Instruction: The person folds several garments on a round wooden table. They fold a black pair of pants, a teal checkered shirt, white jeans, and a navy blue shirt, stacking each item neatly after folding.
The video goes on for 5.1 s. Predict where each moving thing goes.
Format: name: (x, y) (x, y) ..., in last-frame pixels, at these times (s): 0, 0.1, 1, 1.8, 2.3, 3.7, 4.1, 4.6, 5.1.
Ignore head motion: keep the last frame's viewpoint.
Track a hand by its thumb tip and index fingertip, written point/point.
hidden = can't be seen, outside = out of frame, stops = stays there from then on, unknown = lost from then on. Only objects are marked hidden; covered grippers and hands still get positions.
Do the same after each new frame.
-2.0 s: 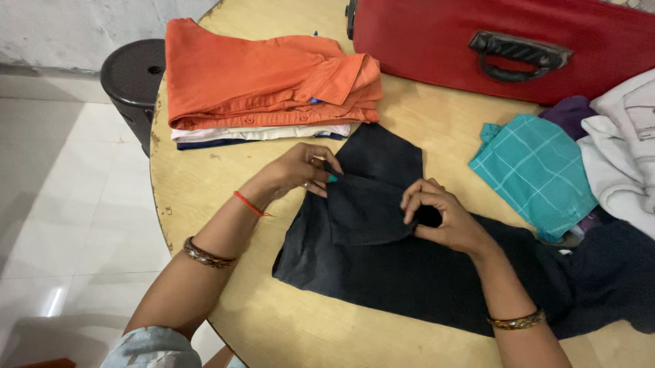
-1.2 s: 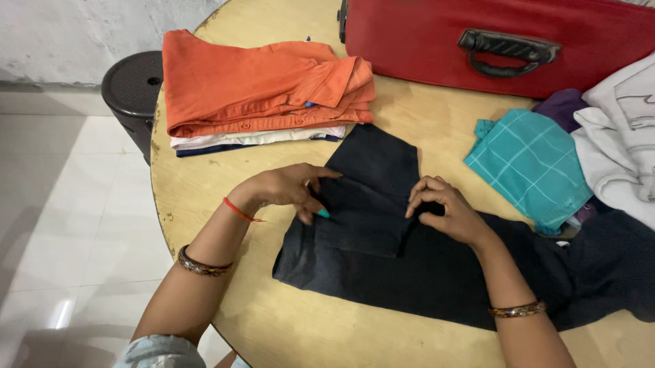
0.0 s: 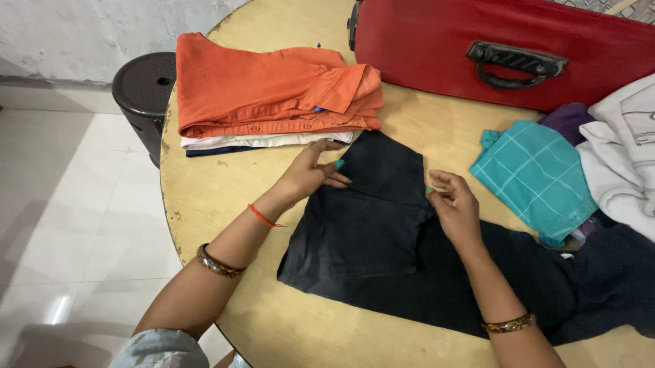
black garment: (425, 261) (425, 261) (426, 263) (427, 264) (426, 261) (439, 272) (441, 274) (443, 247) (367, 243)
left hand: (338, 161)/(345, 145) (333, 165)/(339, 146) (336, 166)/(352, 157) (337, 160)/(349, 148) (339, 151)/(363, 141) (349, 248)/(353, 245) (353, 209)/(366, 199) (338, 207)/(346, 198) (348, 198)/(357, 183)
right hand: (429, 190)/(430, 173) (426, 191)/(431, 170) (428, 194)/(419, 178) (454, 180)/(430, 173) (452, 182)/(428, 175) (416, 257)/(404, 247) (392, 249)/(387, 242) (344, 236)/(342, 207) (355, 208)/(349, 191)

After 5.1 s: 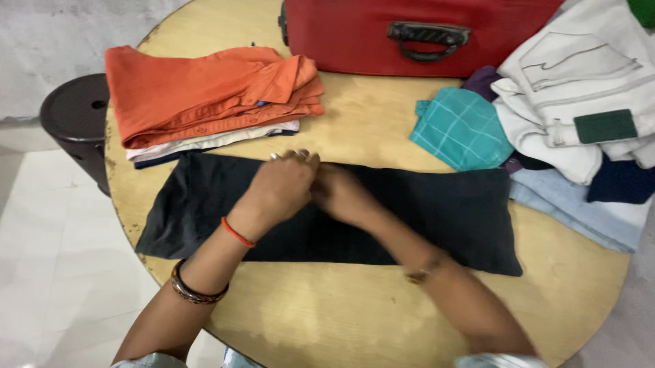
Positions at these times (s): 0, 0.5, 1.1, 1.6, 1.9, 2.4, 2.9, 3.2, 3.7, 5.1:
black garment: (327, 225) (322, 204) (314, 203) (334, 192) (330, 196) (328, 195) (323, 186) (416, 242) (358, 240) (325, 172)
left hand: (302, 185)/(308, 169) (435, 201)/(452, 179) (502, 188)/(519, 190) (473, 218)/(485, 221) (486, 209)/(505, 207) (523, 188)/(546, 175) (509, 158)/(522, 148) (569, 158)/(590, 161) (440, 164)/(429, 163) (322, 114)/(326, 118)
right hand: (312, 194)/(303, 179) (486, 200)/(494, 203) (512, 203)/(509, 188) (505, 219)/(512, 203) (519, 198)/(520, 185) (529, 191)/(543, 181) (538, 240)/(533, 213) (597, 236)/(593, 207) (436, 236)/(427, 228) (273, 216)/(260, 205)

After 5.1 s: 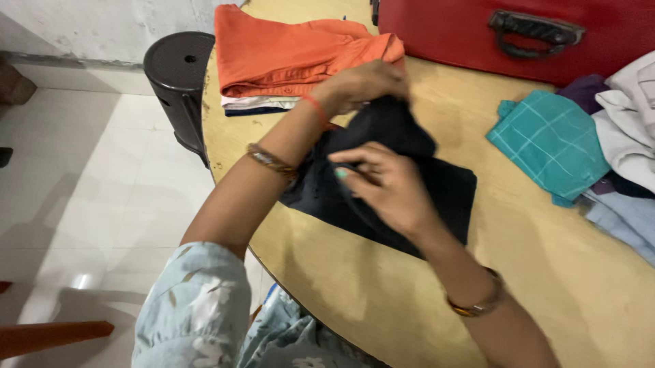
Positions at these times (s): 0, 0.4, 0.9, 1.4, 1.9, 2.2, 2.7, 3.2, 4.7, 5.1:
black garment: (394, 148) (352, 196) (362, 193) (366, 188) (390, 181) (390, 184) (363, 165) (371, 174) (409, 189) (416, 181)
left hand: (399, 94)/(401, 100) (338, 127)/(344, 122) (339, 134)/(341, 126) (331, 109)/(328, 102) (338, 122)/(346, 99) (358, 128)/(368, 102) (464, 153)/(469, 136) (464, 154)/(469, 137) (387, 192)/(363, 130) (407, 228)/(411, 168)
right hand: (342, 176)/(331, 163) (343, 163)/(340, 146) (377, 154)/(375, 144) (422, 161)/(431, 158) (468, 155)/(478, 150) (479, 189)/(487, 184) (466, 245)/(469, 232) (478, 261)/(480, 256) (449, 192)/(486, 160) (424, 236)/(445, 166)

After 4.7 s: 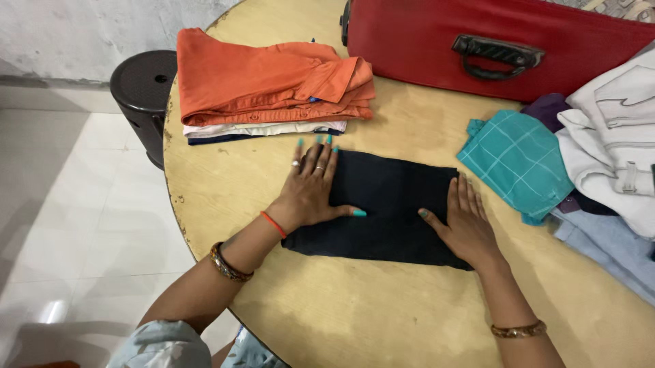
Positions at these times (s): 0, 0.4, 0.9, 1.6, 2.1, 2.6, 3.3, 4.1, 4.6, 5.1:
black garment: (381, 210) (386, 203) (378, 206) (376, 202) (377, 205) (377, 205) (379, 206) (382, 207) (408, 200) (406, 145)
left hand: (357, 215)/(331, 151) (377, 254)/(381, 189) (314, 155)/(326, 136) (314, 140)/(317, 124) (325, 162)/(336, 141) (311, 157)/(330, 128) (341, 211)/(321, 147) (301, 169)/(331, 150) (308, 150)/(326, 147) (376, 84)/(385, 47)
right hand: (420, 211)/(456, 176) (396, 259)/(416, 185) (434, 196)/(444, 168) (434, 197)/(449, 170) (434, 198)/(448, 171) (433, 198)/(449, 170) (420, 208)/(450, 171) (290, 252)/(305, 203) (346, 191)/(342, 174) (470, 124)/(447, 100)

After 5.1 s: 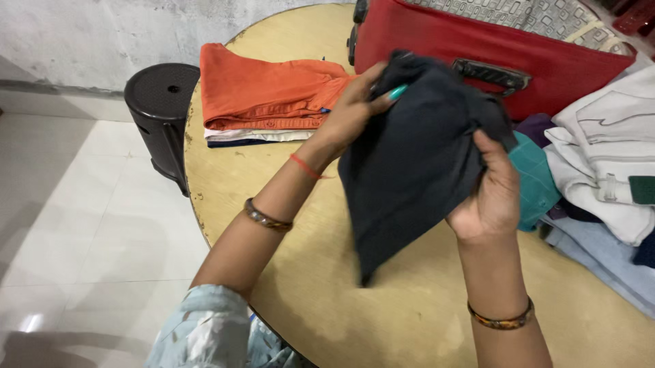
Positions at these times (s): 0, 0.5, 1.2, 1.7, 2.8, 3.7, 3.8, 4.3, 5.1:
black garment: (420, 153) (452, 232) (444, 250) (443, 234) (338, 115) (277, 91) (279, 97) (286, 97) (283, 91)
left hand: (393, 100)/(401, 70) (492, 172)/(493, 155) (407, 208)/(388, 197) (385, 177)/(391, 157) (270, 110)/(273, 52) (216, 100)/(204, 56) (213, 103)/(206, 68) (272, 103)/(266, 83) (431, 154)/(440, 142)
right hand: (479, 134)/(459, 114) (567, 224)/(533, 200) (510, 236)/(507, 229) (514, 237)/(526, 222) (399, 124)/(398, 81) (342, 99)/(339, 61) (340, 94)/(343, 61) (293, 91)/(310, 67) (448, 159)/(449, 138)

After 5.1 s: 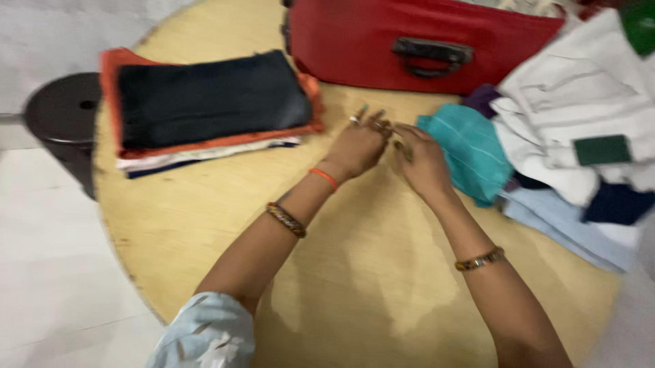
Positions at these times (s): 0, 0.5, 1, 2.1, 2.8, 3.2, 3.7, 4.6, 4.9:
teal checkered shirt: (471, 148) (459, 145) (450, 182) (448, 205) (419, 208) (374, 216) (341, 214) (341, 207) (329, 218)
left hand: (381, 144)/(388, 131) (482, 202)/(495, 179) (495, 137)/(515, 122) (488, 243)/(482, 212) (338, 146)/(360, 142) (285, 167)/(287, 174) (330, 184)/(344, 172) (371, 258)/(375, 248) (374, 254)/(383, 213)
right hand: (397, 149)/(395, 127) (497, 190)/(499, 189) (497, 193)/(511, 168) (525, 180)/(518, 171) (549, 205)/(557, 178) (558, 215)/(562, 209) (458, 221)/(460, 189) (497, 223)/(492, 218) (447, 276)/(443, 246)

